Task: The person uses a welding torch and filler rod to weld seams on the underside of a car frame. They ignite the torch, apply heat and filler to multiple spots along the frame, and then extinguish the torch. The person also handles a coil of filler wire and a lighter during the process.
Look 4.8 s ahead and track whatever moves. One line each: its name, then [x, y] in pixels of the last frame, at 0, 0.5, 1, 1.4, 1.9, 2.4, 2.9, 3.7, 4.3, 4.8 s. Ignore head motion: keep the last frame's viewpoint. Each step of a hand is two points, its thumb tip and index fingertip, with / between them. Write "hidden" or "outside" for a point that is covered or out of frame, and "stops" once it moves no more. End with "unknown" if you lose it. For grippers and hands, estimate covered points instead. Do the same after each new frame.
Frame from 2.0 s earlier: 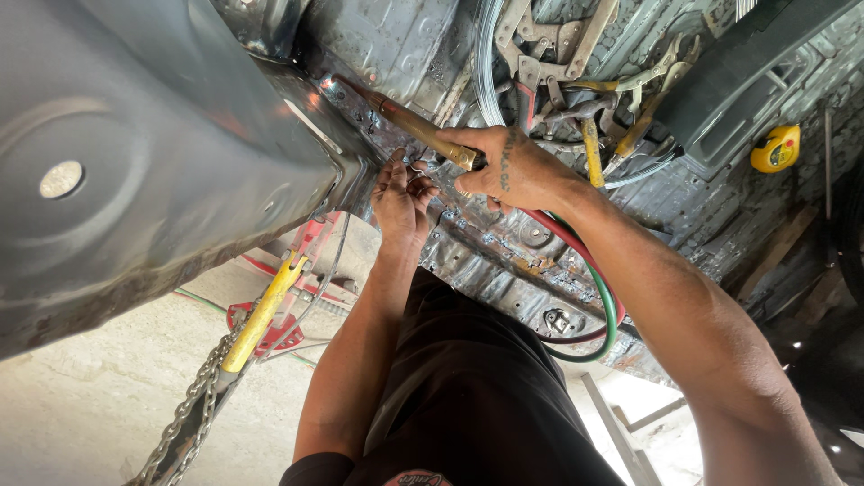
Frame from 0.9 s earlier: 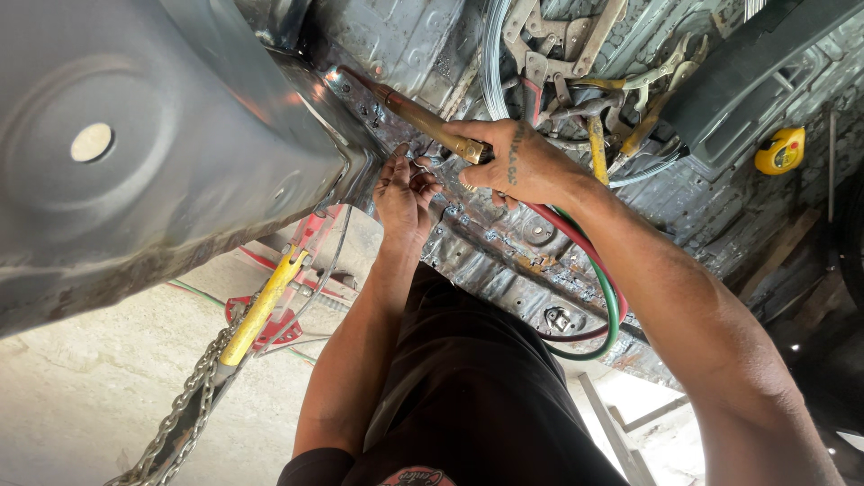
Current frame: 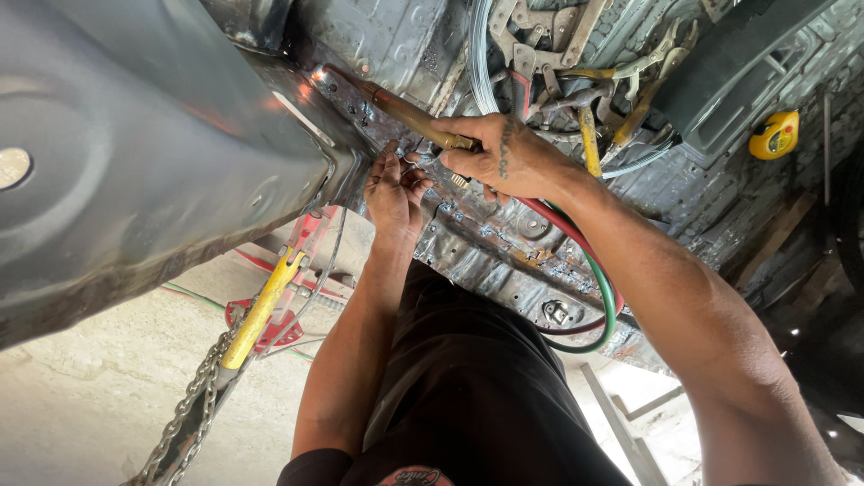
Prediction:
right hand: [443, 162]/[434, 124] [452, 176]/[434, 122] stops

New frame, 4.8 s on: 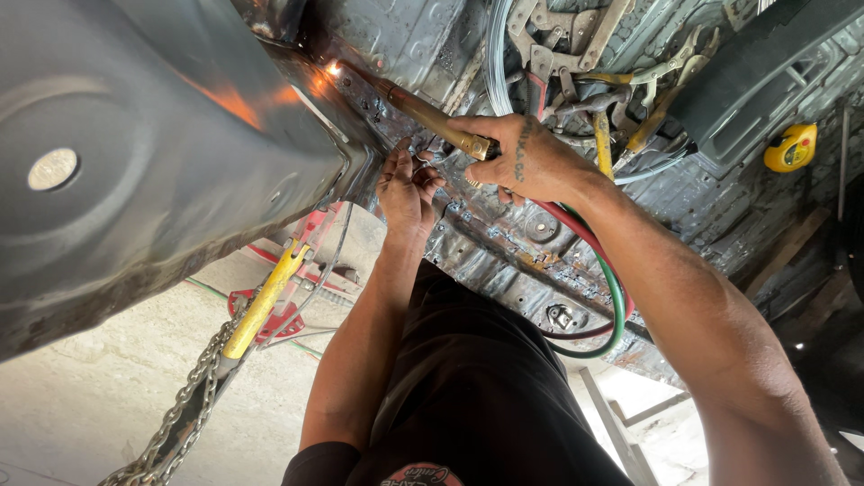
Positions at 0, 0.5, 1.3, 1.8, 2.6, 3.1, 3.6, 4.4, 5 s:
right hand: [468, 176]/[452, 120] [467, 176]/[452, 119] [456, 161]/[452, 122] stops

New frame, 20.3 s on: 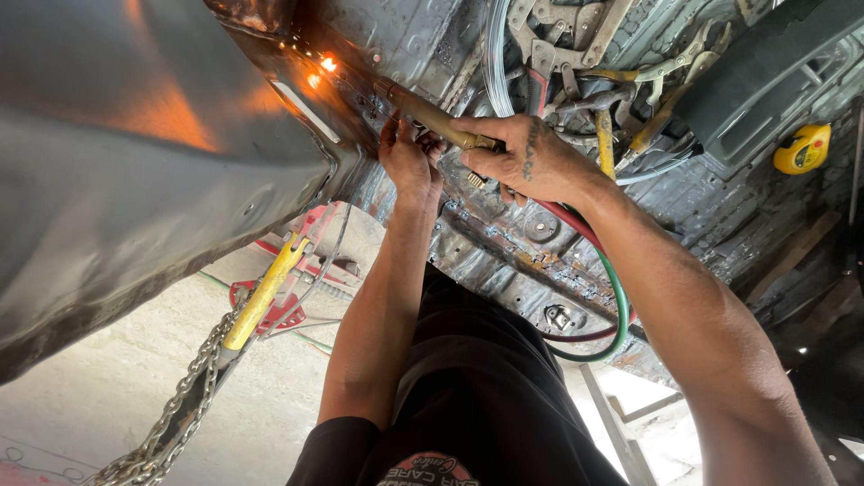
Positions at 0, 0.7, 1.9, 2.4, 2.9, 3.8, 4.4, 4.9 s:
brass welding torch: [424, 112] [423, 110] [423, 113] [423, 113] [423, 115] [484, 229] [526, 193] [502, 190]
thin filler rod: [367, 99] [368, 100] [389, 124] [406, 146] [409, 147] [488, 140] [595, 131] [568, 122]
yellow-handled hammer: [605, 138] [605, 138] [605, 138] [605, 138] [605, 138] [603, 152] [394, 102] [362, 89]
left hand: [403, 113]/[403, 103] [403, 114]/[405, 104] [429, 153]/[429, 142] [432, 168]/[435, 157] [428, 168]/[434, 163] [466, 213]/[492, 215] [513, 260]/[536, 248] [492, 253]/[518, 243]
right hand: [464, 160]/[454, 124] [462, 159]/[454, 121] [462, 162]/[454, 126] [462, 162]/[454, 126] [462, 170]/[456, 128] [597, 204]/[635, 168] [418, 148]/[431, 136] [391, 130]/[408, 120]

